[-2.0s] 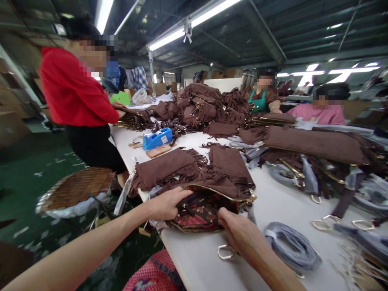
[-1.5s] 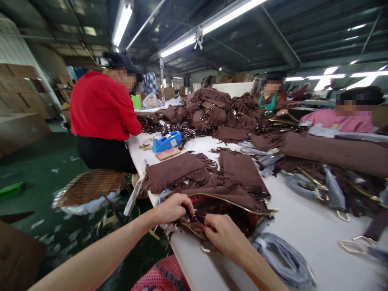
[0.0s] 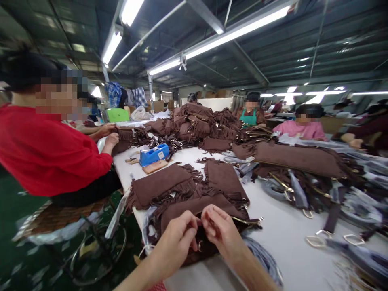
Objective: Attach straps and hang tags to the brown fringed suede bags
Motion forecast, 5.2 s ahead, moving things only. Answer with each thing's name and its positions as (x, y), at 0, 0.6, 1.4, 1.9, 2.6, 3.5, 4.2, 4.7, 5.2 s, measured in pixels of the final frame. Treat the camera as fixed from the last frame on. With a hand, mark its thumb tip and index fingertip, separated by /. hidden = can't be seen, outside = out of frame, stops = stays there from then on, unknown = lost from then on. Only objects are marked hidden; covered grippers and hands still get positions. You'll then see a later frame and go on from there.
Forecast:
coiled strap in plastic wrap: (264, 259) (264, 259) (264, 259) (264, 259) (264, 259) (264, 259) (264, 259) (248, 268) hidden
left hand: (195, 232)/(196, 236) (197, 237)/(198, 238) (196, 226)/(194, 225) (193, 226)/(194, 232) (192, 226)/(193, 232) (192, 226)/(193, 232) (193, 228)/(194, 235) (176, 253)/(186, 241) (176, 229)/(185, 230)
right hand: (205, 207)/(204, 219) (200, 215)/(198, 224) (199, 221)/(197, 224) (196, 222)/(194, 228) (196, 221)/(195, 225) (195, 222)/(196, 227) (196, 226)/(196, 236) outside/(234, 250) unknown

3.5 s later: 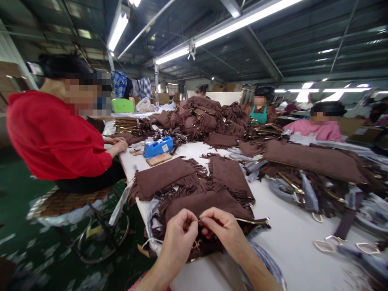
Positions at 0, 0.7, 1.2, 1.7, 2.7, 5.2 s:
brown fringed suede bag: (203, 209) (205, 208) (205, 216) (209, 216) (196, 209) hidden
coiled strap in plastic wrap: (267, 267) (267, 267) (253, 268) hidden hidden hidden
left hand: (196, 221)/(196, 227) (196, 224)/(198, 230) (178, 246)/(188, 236) (179, 223)/(188, 225) (163, 230)/(166, 240) unknown
right hand: (200, 218)/(200, 223) (200, 222)/(199, 232) (250, 289)/(237, 248) unknown

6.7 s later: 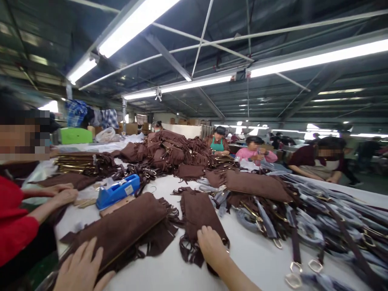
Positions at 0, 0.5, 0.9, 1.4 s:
brown fringed suede bag: (200, 218) (208, 271) outside (216, 278)
left hand: (110, 271)/(107, 251) outside/(194, 284) (190, 239)/(193, 244) outside

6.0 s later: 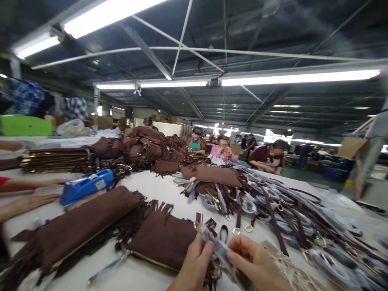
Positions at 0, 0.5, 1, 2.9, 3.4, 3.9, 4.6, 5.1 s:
brown fringed suede bag: (165, 239) (165, 239) (165, 239) (165, 239) (165, 239) (165, 239) (177, 244) (179, 245)
coiled strap in plastic wrap: (223, 255) (207, 255) hidden (191, 243) (182, 247) (238, 278) outside outside
right hand: (225, 250)/(229, 254) (219, 235)/(220, 247) unknown

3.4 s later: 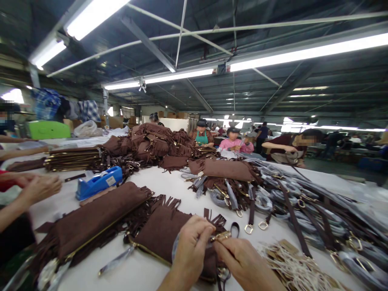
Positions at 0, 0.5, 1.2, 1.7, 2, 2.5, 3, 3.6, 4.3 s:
brown fringed suede bag: (170, 238) (170, 238) (181, 240) (185, 240) (186, 240) (186, 242) (185, 234) (189, 228) (187, 231)
coiled strap in plastic wrap: (185, 245) (242, 283) outside stops
left hand: (211, 224)/(218, 235) (233, 243)/(236, 241) (177, 226)/(174, 235) (164, 251)/(172, 253) (162, 234)/(174, 230) (164, 237)/(171, 234) (195, 257)/(198, 262) (203, 244)/(211, 242) (206, 240)/(216, 234)
right hand: (215, 239)/(219, 259) (233, 258)/(227, 270) (189, 279)/outside (198, 258)/(200, 271) (191, 271)/(193, 288) (190, 257)/(195, 274) (208, 243)/(210, 256) (221, 238)/(224, 251) (221, 242)/(224, 254)

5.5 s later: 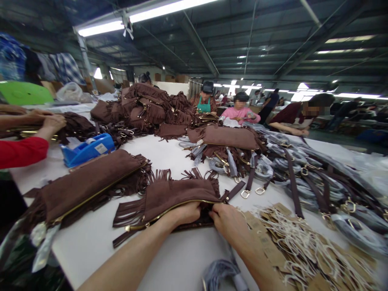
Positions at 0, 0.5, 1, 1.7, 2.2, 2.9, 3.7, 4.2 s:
brown fringed suede bag: (181, 199) (181, 198) (180, 198) (179, 198) (179, 197) (179, 197) (174, 194) (180, 198)
right hand: (212, 213)/(213, 218) (213, 210)/(210, 214) (212, 208)/(208, 213) (214, 209)/(211, 214) (216, 210)/(213, 214) (211, 209)/(208, 212) (218, 189)/(215, 189) (229, 191)/(225, 192)

